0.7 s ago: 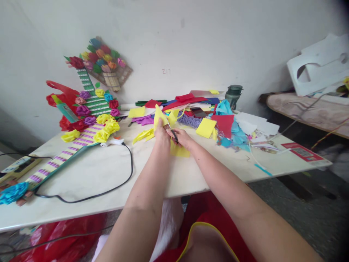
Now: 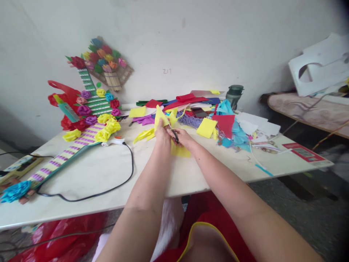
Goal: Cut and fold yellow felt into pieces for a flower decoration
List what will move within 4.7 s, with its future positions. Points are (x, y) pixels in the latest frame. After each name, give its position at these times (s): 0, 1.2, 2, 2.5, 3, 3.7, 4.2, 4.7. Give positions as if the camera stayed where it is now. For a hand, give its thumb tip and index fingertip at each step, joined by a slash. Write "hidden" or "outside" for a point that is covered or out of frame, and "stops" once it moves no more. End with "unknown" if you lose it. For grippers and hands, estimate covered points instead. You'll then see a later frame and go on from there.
black-handled scissors: (174, 134) (174, 134) (175, 133) (175, 133) (176, 131) (176, 131) (179, 130) (188, 129)
long yellow felt strip: (170, 128) (170, 127) (170, 126) (170, 126) (170, 126) (170, 126) (172, 127) (182, 133)
left hand: (161, 119)/(163, 118) (162, 119)/(167, 118) (163, 120)/(168, 118) (163, 120)/(169, 118) (166, 120)/(169, 120) (165, 120)/(171, 118) (168, 119)/(171, 117) (176, 118)/(177, 116)

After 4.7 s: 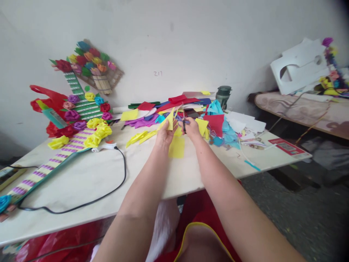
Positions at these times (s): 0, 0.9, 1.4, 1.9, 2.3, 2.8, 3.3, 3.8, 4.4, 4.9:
black-handled scissors: (180, 130) (191, 129) stops
long yellow felt strip: (174, 135) (174, 134) (171, 135) (168, 137) (167, 138) (172, 139) stops
left hand: (168, 120)/(170, 118) (163, 120)/(166, 119) (160, 123)/(159, 121) (152, 129)/(152, 128) (151, 130)/(150, 128) (149, 129)/(147, 128) (149, 129)/(145, 128) (148, 125)/(145, 127) (152, 125)/(150, 128) (153, 129)/(153, 131)

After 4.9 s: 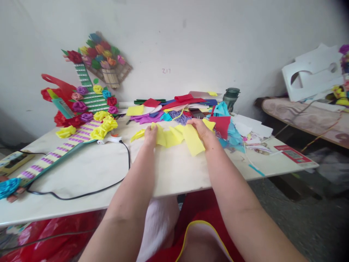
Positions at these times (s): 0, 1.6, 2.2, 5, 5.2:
long yellow felt strip: (177, 135) (170, 139) (167, 141) stops
left hand: (158, 126)/(157, 127) (160, 136)/(160, 135) (157, 133)/(156, 134) (160, 135)/(156, 136) (158, 137)/(155, 139)
right hand: (187, 123)/(182, 128) (168, 127)/(170, 127) (168, 131)/(169, 132) (170, 134)/(169, 126) (170, 134)/(169, 126)

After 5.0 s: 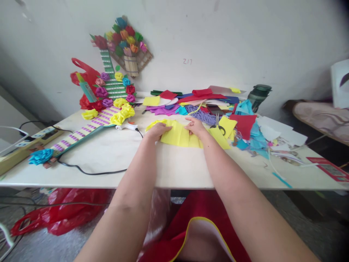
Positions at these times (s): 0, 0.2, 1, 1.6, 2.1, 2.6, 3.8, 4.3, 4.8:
long yellow felt strip: (182, 136) (182, 136) (182, 136) (183, 136) (185, 137) (187, 135) (193, 134) stops
right hand: (185, 127)/(184, 119) (185, 128)/(184, 119) (185, 128)/(184, 120) (183, 130)/(183, 119) (183, 132)/(180, 122) (185, 127)/(182, 121) (172, 132)/(174, 127) (171, 135)/(174, 127) (170, 134)/(174, 127)

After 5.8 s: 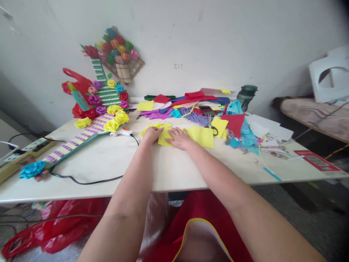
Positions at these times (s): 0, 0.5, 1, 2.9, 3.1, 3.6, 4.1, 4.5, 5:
long yellow felt strip: (189, 136) (191, 135) (192, 136) (194, 133) (195, 133) (196, 132) stops
left hand: (163, 130)/(160, 134) (166, 134)/(162, 134) (170, 131)/(164, 133) (175, 136)/(169, 135) (173, 134)/(169, 132) (174, 134)/(170, 134) (175, 133)/(171, 133) (176, 132)/(174, 131) (179, 132)/(175, 132)

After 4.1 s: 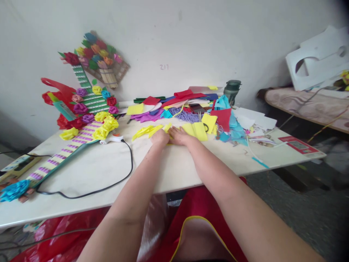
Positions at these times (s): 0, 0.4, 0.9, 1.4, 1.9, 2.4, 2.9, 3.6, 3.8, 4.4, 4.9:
black-handled scissors: (203, 124) (203, 124) (203, 124) (203, 124) (203, 124) (203, 124) (203, 124) (203, 124) (198, 119) (201, 116) (192, 108)
long yellow felt strip: (188, 131) (189, 131) (190, 130) (190, 129) (181, 131) (181, 131) (177, 127) stops
left hand: (168, 134)/(163, 135) (168, 133)/(166, 132) (172, 133)/(167, 132) (169, 130)/(167, 131) (167, 128)/(164, 129) (165, 128)/(163, 129) (162, 127)/(160, 128) stops
right hand: (166, 140)/(167, 130) (169, 140)/(170, 129) (169, 140)/(171, 128) (170, 142)/(172, 127) (197, 126)/(200, 123) (197, 129)/(199, 125) (197, 118)/(196, 115) (202, 126)/(203, 123) (203, 124)/(204, 122) (205, 120)/(204, 115) (198, 111)/(196, 108)

